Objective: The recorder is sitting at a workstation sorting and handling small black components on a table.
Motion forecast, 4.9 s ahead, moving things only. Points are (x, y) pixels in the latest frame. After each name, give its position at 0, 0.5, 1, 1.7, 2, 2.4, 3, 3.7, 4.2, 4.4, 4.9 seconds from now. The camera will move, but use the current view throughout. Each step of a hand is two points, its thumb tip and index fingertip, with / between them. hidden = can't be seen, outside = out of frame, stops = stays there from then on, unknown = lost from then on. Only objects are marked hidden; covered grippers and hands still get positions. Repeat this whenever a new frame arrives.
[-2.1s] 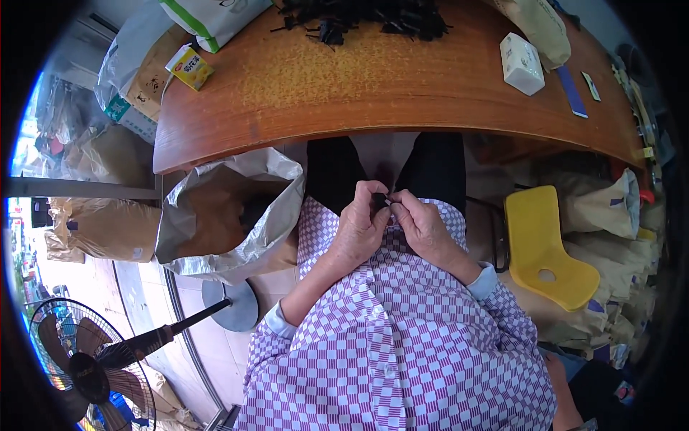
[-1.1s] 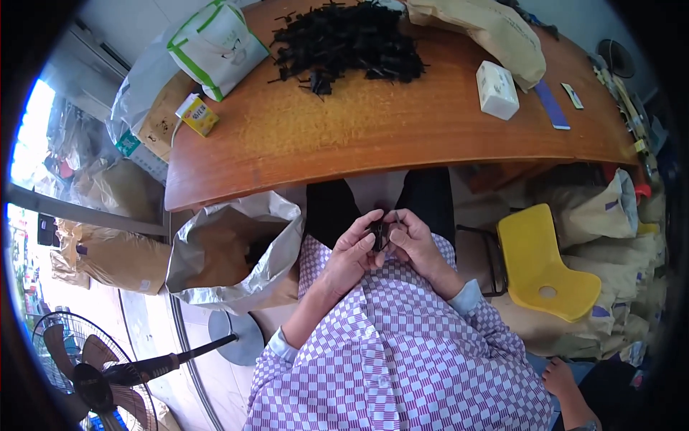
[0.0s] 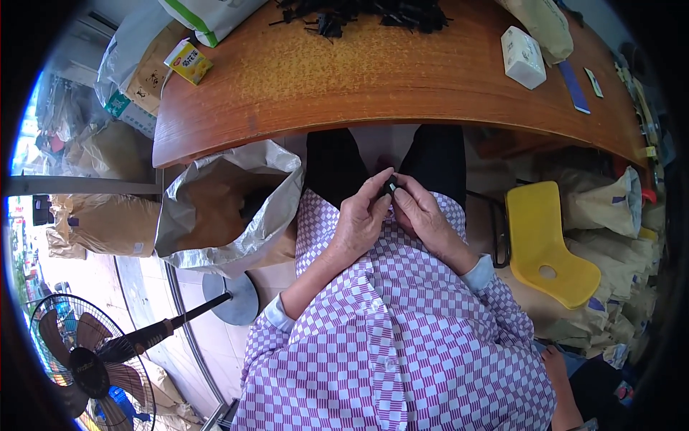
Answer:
small black plastic component: (389, 186) (365, 190) hidden hidden hidden hidden hidden hidden hidden hidden hidden
small black plastic component: hidden hidden (333, 33) (385, 156) (392, 184) (406, 192) (398, 185) (399, 186) (398, 187) (400, 186) (404, 173)
left hand: (385, 197)/(390, 171) (360, 194)/(362, 170) (281, 188)/(272, 167) (386, 164)/(386, 141) (397, 195)/(399, 176) (411, 200)/(412, 185) (402, 193)/(404, 179) (403, 197)/(404, 179) (402, 196)/(403, 180) (403, 195)/(406, 178) (412, 185)/(410, 163)
right hand: (400, 188)/(387, 177) (371, 182)/(361, 174) (339, 44)/(350, 42) (408, 182)/(406, 181) (495, 187)/(492, 176) (612, 246)/(613, 232) (572, 129)/(569, 128) (564, 124)/(560, 126) (562, 122)/(557, 129) (563, 123)/(558, 130) (538, 127)/(531, 128)

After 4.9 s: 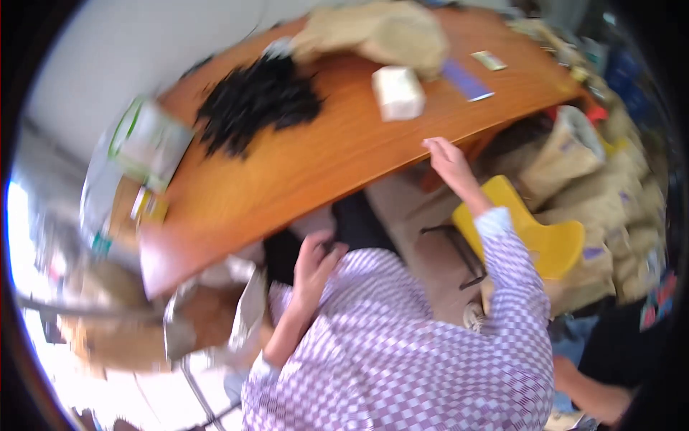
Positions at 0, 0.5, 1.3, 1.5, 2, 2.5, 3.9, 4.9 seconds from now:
small black plastic component: (326, 248) (322, 257) (329, 258) (300, 258) (336, 271) (336, 267) (309, 266) hidden
left hand: (336, 255)/(329, 237) (332, 262)/(323, 248) (331, 262)/(325, 251) (311, 260)/(305, 252) (330, 269)/(338, 249) (343, 276)/(340, 250) (307, 274)/(300, 254) (251, 288)/(244, 274)
right hand: (432, 145)/(428, 149) (337, 257)/(336, 254) (337, 260)/(333, 255) (335, 256)/(329, 248) (346, 257)/(334, 252) (336, 264)/(337, 261) (314, 261)/(308, 260) (275, 141)/(284, 137)

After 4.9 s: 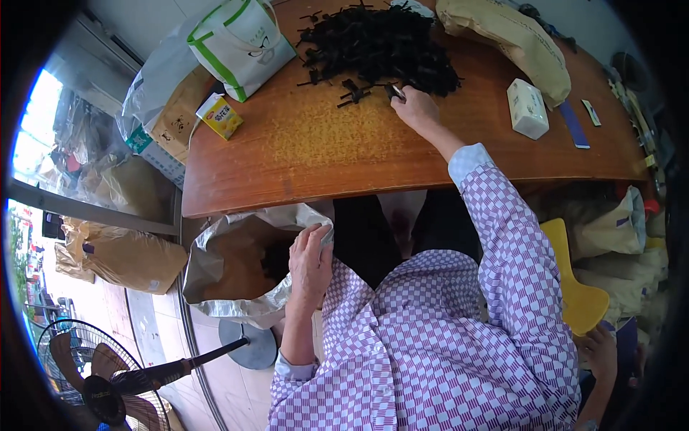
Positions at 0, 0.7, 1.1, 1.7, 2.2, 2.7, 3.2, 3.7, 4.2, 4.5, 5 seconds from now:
small black plastic component: (392, 93) (421, 240) (431, 257) (444, 260) (423, 241) (420, 246) (409, 239) (429, 260) (422, 253) (418, 253) (385, 248)
left hand: (328, 245)/(326, 228) (409, 225)/(424, 222) (418, 250)/(436, 245) (441, 254)/(449, 244) (422, 254)/(422, 229) (417, 253)/(423, 234) (408, 244)/(406, 220) (430, 264)/(434, 240) (424, 266)/(428, 243) (421, 263)/(422, 244) (387, 254)/(383, 237)
right hand: (396, 99)/(405, 99) (442, 239)/(439, 228) (450, 251)/(445, 242) (462, 253)/(458, 242) (432, 249)/(420, 232) (425, 249)/(414, 234) (439, 247)/(431, 242) (438, 256)/(433, 249) (436, 258)/(429, 262) (431, 258)/(422, 257) (393, 250)/(388, 249)

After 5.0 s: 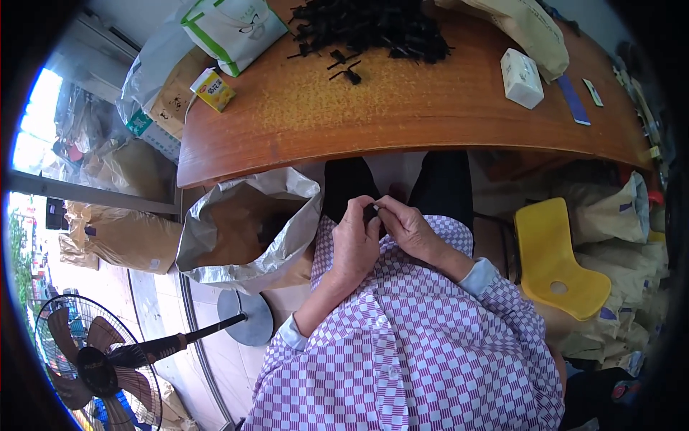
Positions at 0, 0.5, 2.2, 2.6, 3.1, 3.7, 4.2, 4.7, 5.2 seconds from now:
small black plastic component: (370, 212) (269, 215) hidden hidden hidden hidden hidden hidden hidden
small black plastic component: (353, 77) (353, 77) (400, 226) (404, 226) (386, 213) (415, 233) (411, 220) (409, 212) (380, 204)
left hand: (373, 219)/(368, 201) (271, 219)/(269, 211) (403, 234)/(401, 214) (403, 231)/(404, 213) (398, 221)/(392, 206) (413, 232)/(425, 212) (410, 232)/(418, 206) (406, 224)/(412, 199) (380, 214)/(381, 191)
right hand: (378, 214)/(373, 213) (355, 93)/(370, 81) (415, 231)/(408, 227) (411, 231)/(405, 228) (417, 222)/(410, 216) (425, 232)/(416, 217) (426, 218)/(413, 211) (417, 217)/(405, 207) (388, 204)/(375, 199)

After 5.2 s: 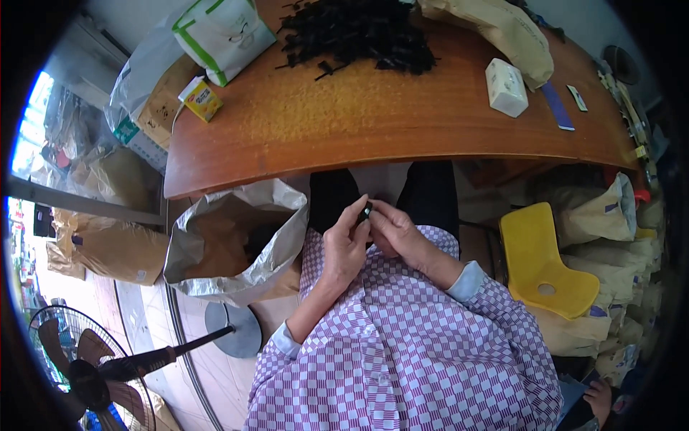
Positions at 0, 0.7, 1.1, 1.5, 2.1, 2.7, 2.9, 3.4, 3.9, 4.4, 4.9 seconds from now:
small black plastic component: (365, 212) (364, 204) (285, 208) hidden hidden hidden hidden hidden hidden hidden hidden
small black plastic component: (325, 68) (325, 68) (325, 68) (318, 78) (331, 122) (361, 159) (369, 175) (384, 191) (380, 182) (403, 215) (396, 213)
left hand: (365, 222)/(366, 199) (364, 219)/(363, 190) (292, 217)/(286, 196) (296, 177)/(279, 149) (336, 134)/(336, 123) (372, 182)/(368, 164) (375, 192)/(372, 174) (379, 200)/(382, 183) (387, 194)/(382, 177) (396, 213)/(406, 196) (389, 226)/(397, 201)
right hand: (373, 212)/(359, 208) (370, 208)/(358, 199) (331, 152)/(322, 142) (340, 85)/(340, 79) (356, 153)/(355, 148) (375, 167)/(373, 168) (381, 186)/(377, 182) (389, 200)/(381, 194) (408, 195)/(399, 192) (406, 211)/(396, 207) (405, 215)/(394, 207)

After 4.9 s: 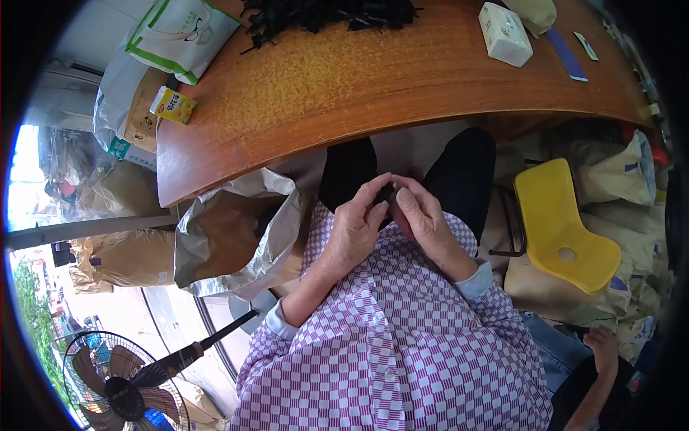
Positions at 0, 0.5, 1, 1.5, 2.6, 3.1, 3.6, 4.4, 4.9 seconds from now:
small black plastic component: (386, 194) (384, 190) (293, 174) hidden hidden hidden hidden hidden hidden
bunch of black plastic components: hidden hidden hidden (385, 23) (346, 48) stops
small black plastic component: hidden hidden hidden hidden (354, 91) (352, 122) (356, 156) (355, 172) (370, 196)
left hand: (384, 206)/(390, 177) (382, 202)/(387, 174) (299, 186)/(299, 164) (260, 192)/(261, 182) (344, 119)/(327, 84) (371, 144)/(349, 98) (370, 169)/(355, 130) (362, 180)/(356, 163) (371, 198)/(370, 186)
right hand: (398, 193)/(387, 184) (394, 195)/(381, 183) (360, 145)/(349, 133) outside (361, 95)/(362, 82) (355, 123)/(361, 126) (383, 151)/(372, 153) (364, 174)/(364, 176) (381, 194)/(380, 193)

